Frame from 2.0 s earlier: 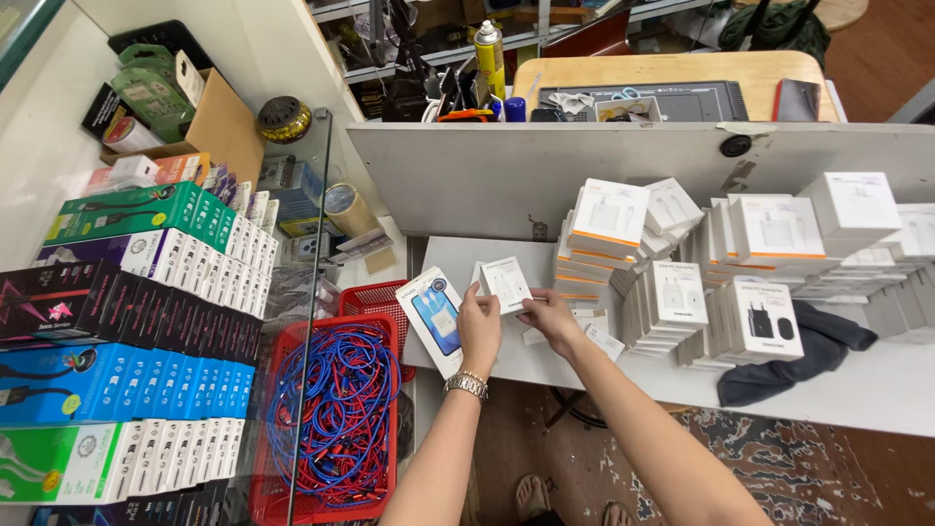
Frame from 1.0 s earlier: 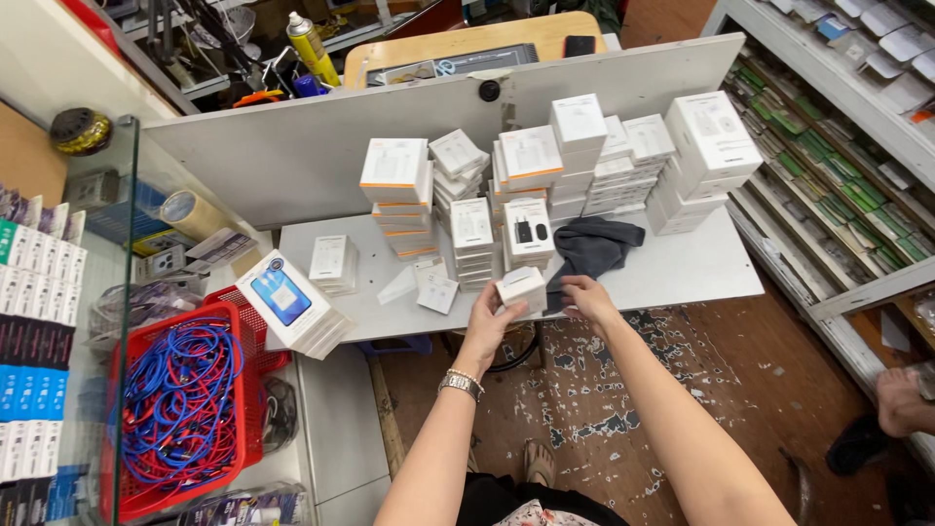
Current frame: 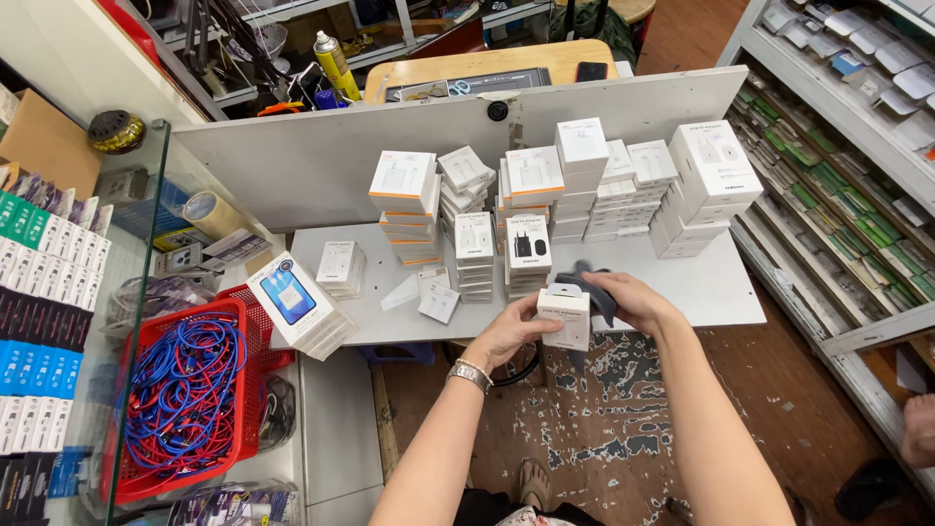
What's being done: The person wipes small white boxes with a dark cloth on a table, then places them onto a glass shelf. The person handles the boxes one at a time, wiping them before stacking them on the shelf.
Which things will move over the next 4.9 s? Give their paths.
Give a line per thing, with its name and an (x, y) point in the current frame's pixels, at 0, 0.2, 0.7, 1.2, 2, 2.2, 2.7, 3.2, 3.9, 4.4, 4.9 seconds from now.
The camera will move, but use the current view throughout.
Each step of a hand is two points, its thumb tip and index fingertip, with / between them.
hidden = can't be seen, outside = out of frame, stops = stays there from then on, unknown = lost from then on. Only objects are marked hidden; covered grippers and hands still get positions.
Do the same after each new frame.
dark grey cloth: (590, 292) (562, 348) (448, 349) (382, 312) (396, 311) (405, 308) (401, 312) (430, 328) (490, 323) (456, 327) (398, 304)
small white charger box: (564, 317) (538, 322) (407, 327) (395, 321) (376, 311) (371, 308) (366, 278) (365, 270) (474, 223) stops
left hand: (557, 325)/(557, 293) (524, 323)/(532, 303) (391, 331)/(397, 311) (382, 334)/(372, 308) (373, 327)/(363, 303) (380, 319)/(368, 303) (368, 287)/(364, 276) (360, 275)/(358, 271) (467, 225)/(454, 228) (426, 259)/(425, 268) (358, 267)/(335, 261)
right hand: (588, 273)/(576, 287) (570, 270)/(550, 275) (449, 316)/(445, 323) (379, 295)/(386, 292) (389, 280)/(391, 280) (400, 270)/(408, 266) (403, 277)/(406, 264) (425, 293)/(441, 286) (468, 262)/(503, 224) (444, 274)/(451, 276) (393, 274)/(397, 258)

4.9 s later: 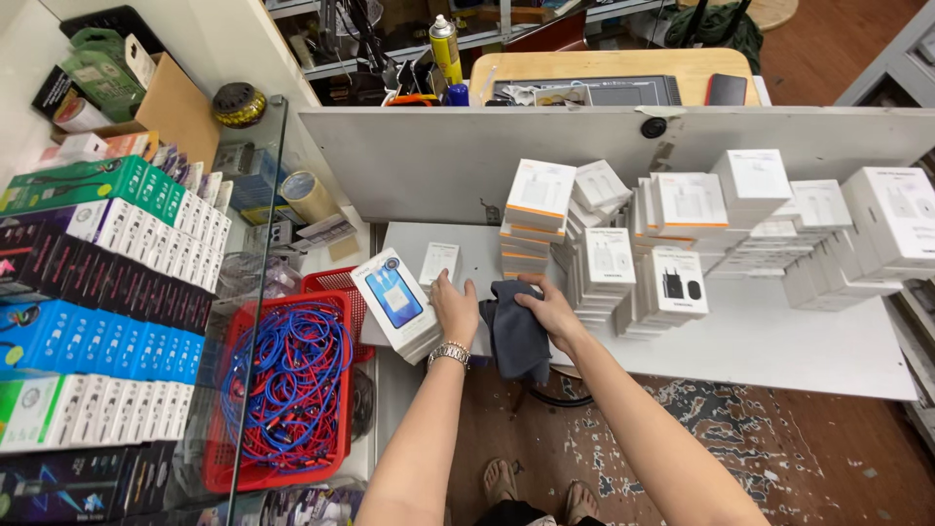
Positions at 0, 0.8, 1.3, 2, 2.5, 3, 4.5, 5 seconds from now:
dark grey cloth: (516, 332) (502, 305) (534, 304) (536, 291) (536, 316) (532, 303) (606, 375) (498, 338)
small white charger box: (438, 263) (463, 265) (489, 300) (524, 329) (523, 330) (498, 309) (616, 253) (616, 253)
left hand: (470, 281)/(445, 270) (477, 278)/(438, 261) (492, 316)/(468, 289) (543, 337)/(523, 314) (515, 346)/(520, 317) (506, 317)/(494, 305) (573, 259)/(566, 263) (466, 278)/(443, 269)
right hand: (517, 301)/(518, 281) (514, 272)/(510, 266) (534, 280)/(529, 268) (547, 307)/(550, 295) (538, 312)/(541, 305) (541, 316)/(534, 289) (603, 318)/(595, 318) (493, 288)/(491, 282)

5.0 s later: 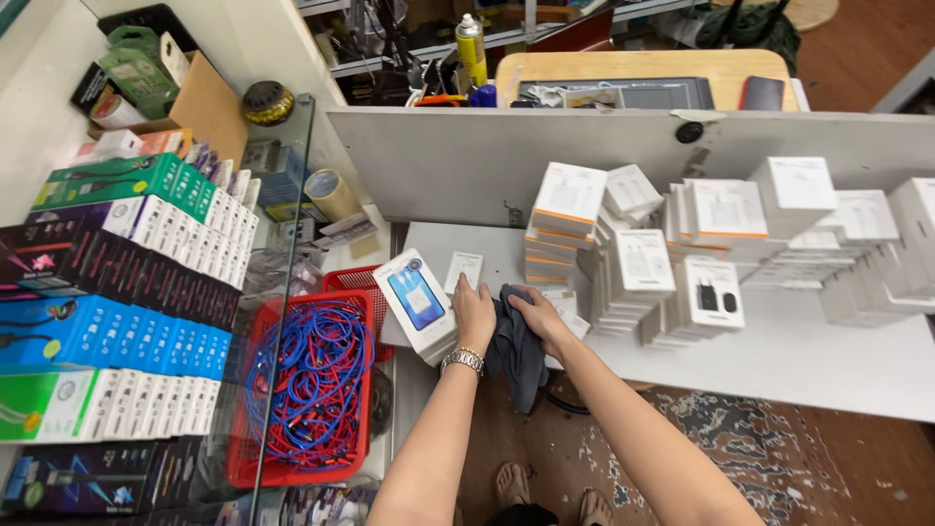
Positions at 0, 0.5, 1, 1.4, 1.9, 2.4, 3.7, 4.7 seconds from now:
dark grey cloth: (516, 348) (503, 336) (503, 336) (553, 324) (577, 351) (583, 350) (610, 400) (522, 334)
small white charger box: (463, 272) (462, 267) (480, 274) (507, 294) (556, 326) (552, 345) (641, 270) (641, 249)
left hand: (483, 286)/(460, 276) (477, 278)/(447, 267) (482, 288)/(461, 264) (514, 313)/(488, 283) (542, 349)/(540, 316) (531, 351)/(543, 321) (633, 274)/(612, 266) (488, 284)/(446, 270)
right hand: (511, 297)/(509, 291) (493, 287)/(492, 284) (502, 293)/(500, 284) (561, 287)/(555, 279) (581, 307)/(583, 297) (569, 342)/(569, 329) (596, 357)/(597, 341) (519, 293)/(516, 288)

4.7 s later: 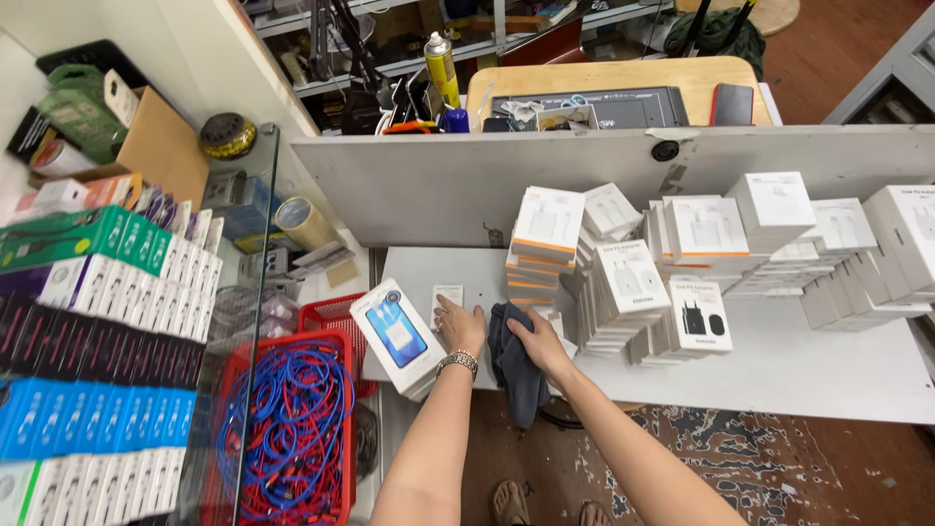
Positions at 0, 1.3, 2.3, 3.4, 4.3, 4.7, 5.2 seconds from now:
dark grey cloth: (516, 365) (520, 353) (519, 349) (513, 356) (488, 324) (484, 335) (484, 335)
small white charger box: (447, 301) (483, 311) hidden (460, 310) (426, 307) (528, 275) (607, 248)
left hand: (479, 309)/(434, 296) (484, 335)/(468, 313) (485, 369)/(486, 343) (479, 358)/(463, 336) (414, 332)/(423, 323) (515, 295)/(514, 288) (614, 274)/(612, 267)
right hand: (510, 322)/(507, 315) (516, 326)/(516, 310) (506, 351)/(494, 330) (503, 330)/(499, 306) (470, 305)/(468, 280) (569, 295)/(565, 276) (658, 269)/(660, 255)

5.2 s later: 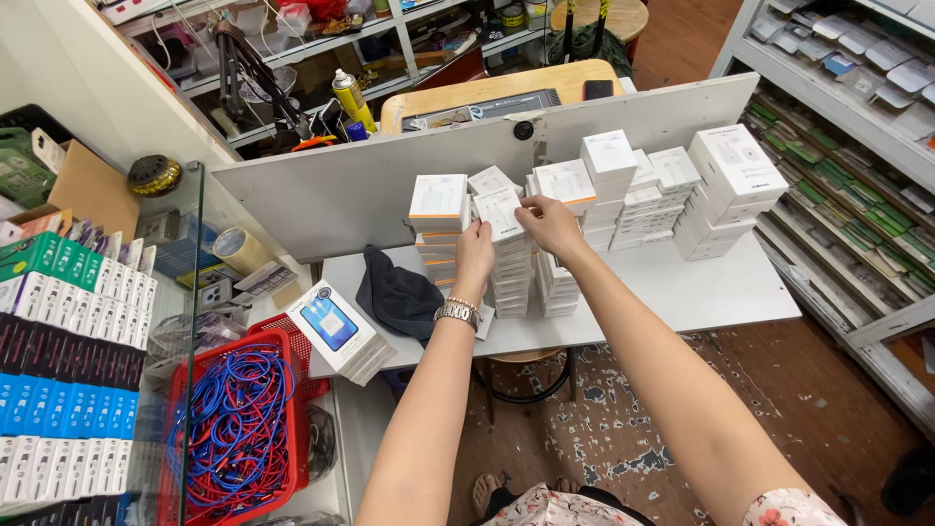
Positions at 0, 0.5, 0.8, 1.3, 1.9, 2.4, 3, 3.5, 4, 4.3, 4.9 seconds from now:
small white charger box: (500, 215) (502, 212) (499, 212) (438, 265) (328, 409) outside outside outside outside outside outside
left hand: (486, 222)/(490, 220) (483, 224)/(499, 231) (482, 230)/(494, 242) (423, 303)/(439, 304) (310, 493)/(320, 463) outside outside outside outside outside outside
right hand: (518, 212)/(524, 203) (524, 216)/(517, 232) (522, 223)/(513, 242) (469, 285)/(468, 295) (350, 447)/(341, 424) outside outside outside outside outside outside

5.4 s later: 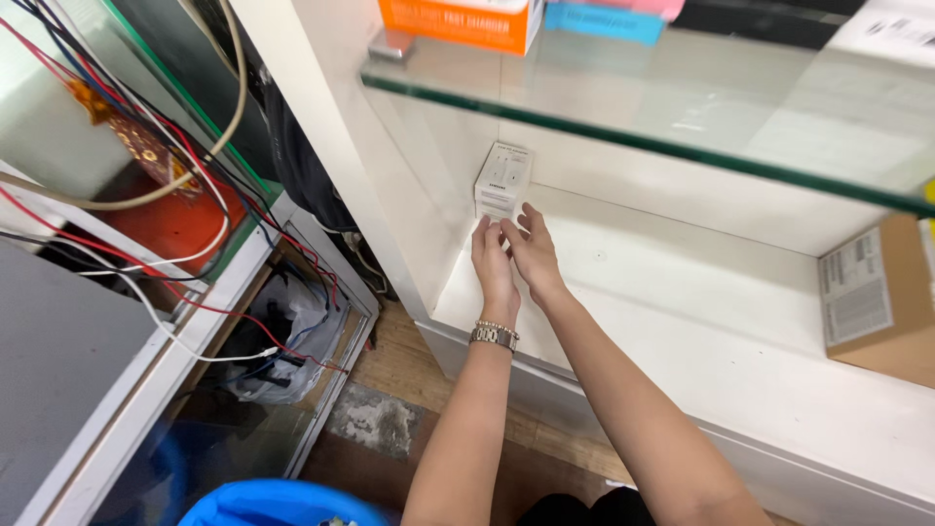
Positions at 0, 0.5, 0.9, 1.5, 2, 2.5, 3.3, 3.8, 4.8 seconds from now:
left hand: (496, 226)/(490, 215) (591, 269)/(597, 257) (784, 268)/(780, 261) outside outside unknown
right hand: (507, 222)/(527, 206) (607, 272)/(608, 247) (799, 286)/(793, 253) outside outside unknown

